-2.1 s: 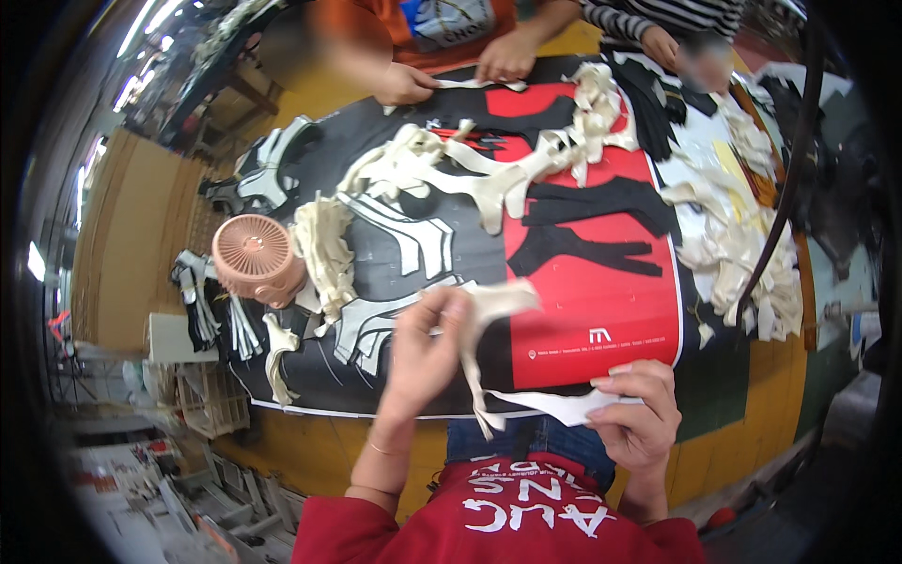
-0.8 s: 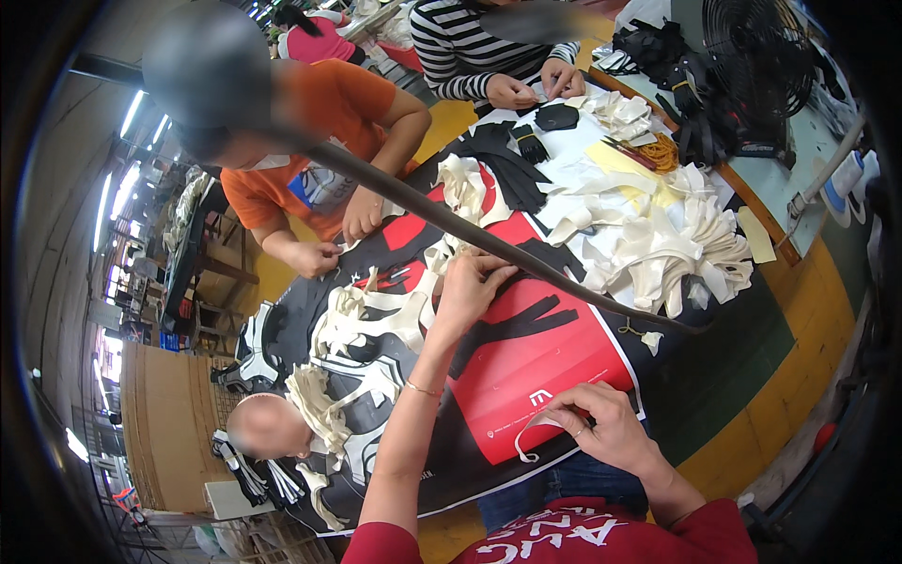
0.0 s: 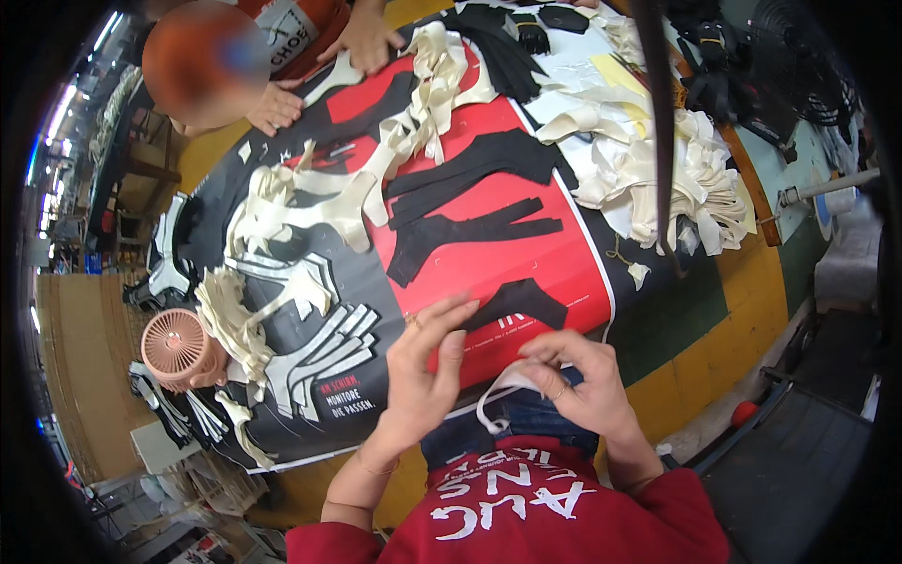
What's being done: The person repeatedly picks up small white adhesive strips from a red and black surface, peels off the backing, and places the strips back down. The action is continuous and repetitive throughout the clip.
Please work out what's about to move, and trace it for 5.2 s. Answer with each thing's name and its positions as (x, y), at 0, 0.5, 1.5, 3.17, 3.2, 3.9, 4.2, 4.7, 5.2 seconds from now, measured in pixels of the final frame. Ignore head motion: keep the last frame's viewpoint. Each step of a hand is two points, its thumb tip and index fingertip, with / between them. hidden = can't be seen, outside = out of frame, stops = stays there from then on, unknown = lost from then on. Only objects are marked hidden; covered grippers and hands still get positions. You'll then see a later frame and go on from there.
white adhesive strip: (519, 375) (524, 334) (529, 298) (533, 296) (532, 294) (517, 296) stops
black fabric piece: (514, 299) (488, 296) stops
left hand: (460, 336)/(469, 304) (502, 345)/(496, 332) (500, 329)/(514, 300) (499, 328)/(516, 297) (499, 325)/(516, 295) (474, 333)/(476, 333) (468, 335)/(466, 346) (466, 332)/(462, 338) (467, 330)/(463, 338)
right hand: (527, 367)/(528, 348) (545, 333)/(555, 328) (549, 299)/(574, 278) (565, 312)/(584, 301) (563, 312)/(584, 296) (503, 352)/(522, 280) (504, 350)/(509, 289) stops

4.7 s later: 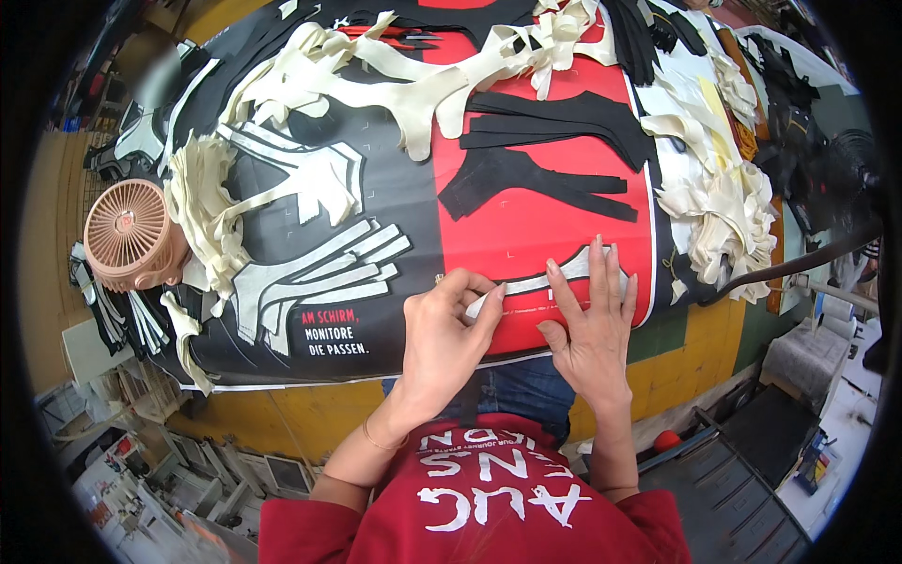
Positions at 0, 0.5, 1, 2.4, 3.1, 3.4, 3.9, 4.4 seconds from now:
white adhesive strip: (552, 275) (558, 274) (566, 271) (558, 273) (577, 257) (565, 255) (547, 256) (548, 263)
left hand: (499, 291)/(490, 296) (500, 289)/(490, 296) (481, 295)/(475, 296) (447, 313)/(451, 284) (485, 309)/(476, 274) (479, 295)/(475, 268) (475, 287)/(461, 275) (473, 284)/(460, 270)
right hand: (532, 321)/(545, 263) (531, 323)/(547, 263) (478, 356)/(510, 281) (476, 342)/(495, 285) (506, 318)/(530, 260) (549, 290)/(591, 241) (583, 255)/(605, 227) (579, 264)/(597, 240)

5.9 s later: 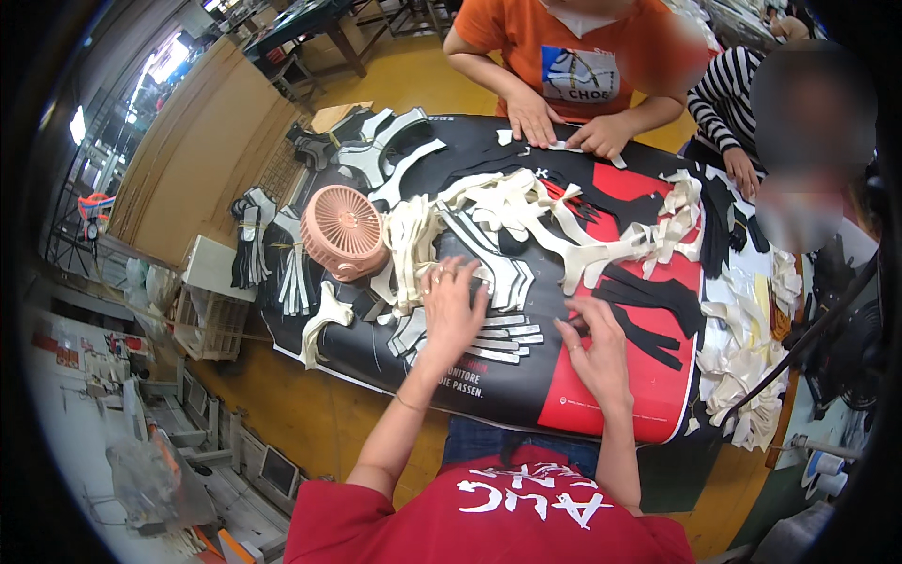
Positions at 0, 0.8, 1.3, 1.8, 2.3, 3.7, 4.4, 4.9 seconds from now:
cream Y-shaped adhesive sheet: hidden (432, 227) (597, 355) (641, 338) (625, 348) (600, 374) stops
left hand: (484, 287)/(473, 265) (477, 268)/(458, 267) (574, 363)/(581, 332) (615, 375)/(624, 355) (597, 383)/(608, 369) (589, 408)/(597, 394) (590, 407)/(599, 391) (592, 400)/(597, 388)
right hand: (561, 328)/(569, 306) (569, 365)/(579, 346) (610, 359)/(596, 337) (629, 386)/(638, 345) (607, 393)/(620, 358) (602, 409)/(611, 378) (601, 411)/(614, 376) (600, 409)/(614, 372)

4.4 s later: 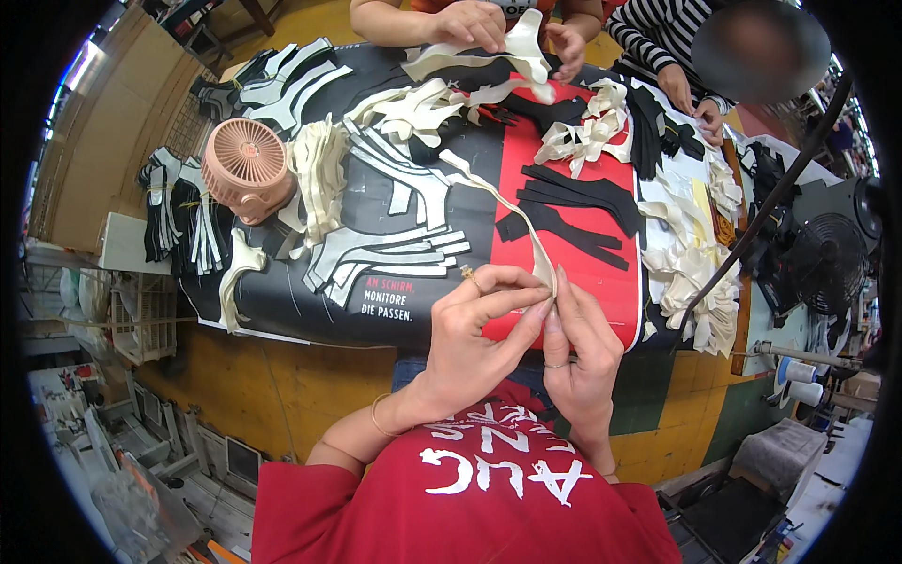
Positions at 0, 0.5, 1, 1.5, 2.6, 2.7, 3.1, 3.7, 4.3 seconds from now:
cream Y-shaped adhesive sheet: (541, 259) (541, 255) (539, 254) (529, 256) (498, 315) (484, 321) (452, 316) (310, 166) (316, 175)
white adhesive strip: hidden hidden hidden (538, 274) (503, 319) (491, 325) (462, 324) (174, 360) (518, 321)
left hand: (537, 309)/(544, 288) (537, 300)/(541, 284) (538, 296)/(538, 281) (532, 296)/(536, 285) (478, 308)/(495, 281) (472, 309)/(478, 287) (440, 316)/(439, 299) (121, 362)/(120, 347) (492, 306)/(502, 299)
right hand: (550, 312)/(558, 268) (548, 310)/(557, 264) (544, 311)/(554, 259) (546, 302)/(546, 267) (510, 295)/(511, 287) (495, 298)/(494, 293) (454, 288)/(453, 302) (302, 177)/(315, 174) (613, 212)/(632, 203)

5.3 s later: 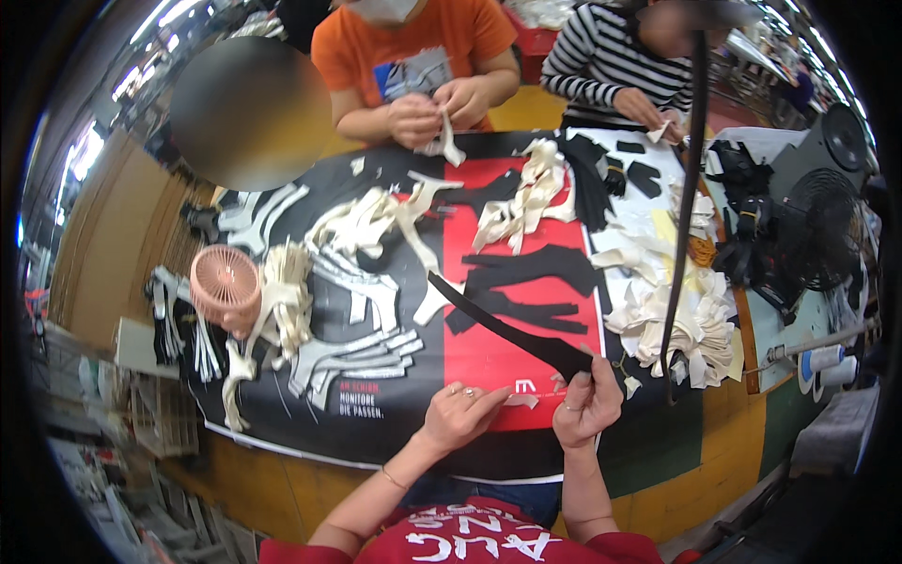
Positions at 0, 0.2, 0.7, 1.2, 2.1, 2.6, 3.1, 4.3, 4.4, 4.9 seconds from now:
white adhesive strip: (519, 400) (534, 439) (514, 411) (526, 370) (532, 348) (531, 348) (532, 348) (531, 346) (526, 348) (524, 351)
black fabric piece: (543, 347) (512, 351) (517, 345) stops
left hand: (493, 396)/(507, 388) (502, 437)/(522, 429) (502, 409)/(504, 377) (506, 377)/(503, 362) (510, 354)/(511, 346) (510, 352)/(510, 347) (512, 355)/(516, 344) (516, 358)/(517, 345) (506, 358)/(507, 343) (481, 362)/(475, 360)
right hand: (572, 363)/(576, 343) (541, 365)/(549, 344) (557, 380)/(561, 360) (545, 379)/(557, 357) (549, 355)/(555, 353) (545, 356)/(558, 349) (546, 354)/(565, 343) (509, 394)/(536, 355) (503, 397)/(534, 355) (501, 395)/(519, 354)

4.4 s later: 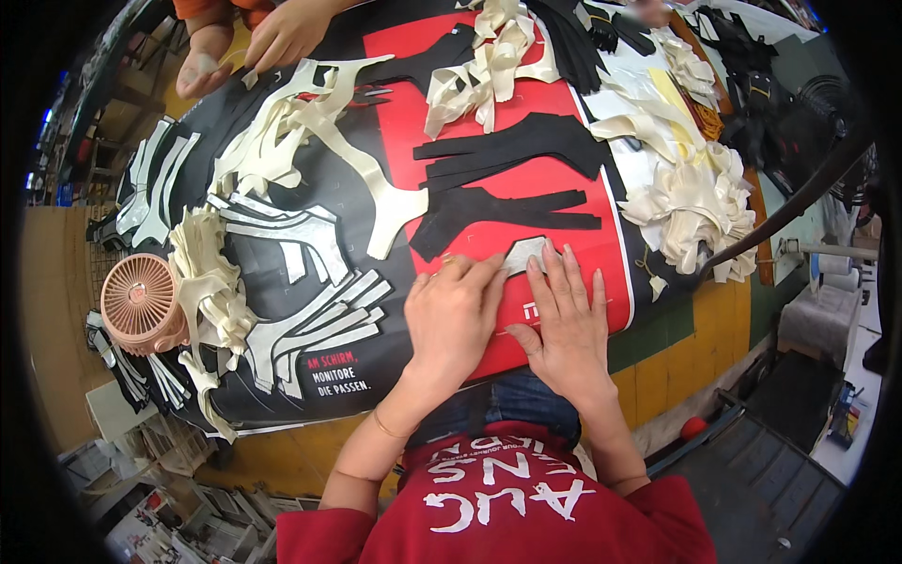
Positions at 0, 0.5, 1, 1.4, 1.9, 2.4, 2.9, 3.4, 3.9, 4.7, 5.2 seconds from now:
white adhesive strip: (523, 255) (522, 260) (520, 260) (520, 277) (521, 278) (526, 273) (523, 273) (530, 265) (528, 270) (518, 271) (329, 178)
black fabric piece: (516, 248) (516, 248) (516, 248) (516, 248) (516, 248) (516, 248) (516, 248) (516, 248) (517, 280) (502, 283) (312, 189)
left hand: (502, 274)/(498, 255) (470, 287)/(461, 285) (471, 286)/(462, 286) (452, 312)/(442, 297) (449, 311)/(436, 303) (449, 310)/(430, 293) (429, 320)/(422, 303) (443, 350)/(444, 306) (518, 348)/(475, 284) (506, 332)/(495, 303) (502, 341)/(492, 325)
right hand: (506, 323)/(533, 260) (504, 321)/(515, 264) (485, 331)/(508, 271) (489, 339)/(504, 285) (489, 341)/(498, 289) (476, 352)/(471, 303) unknown

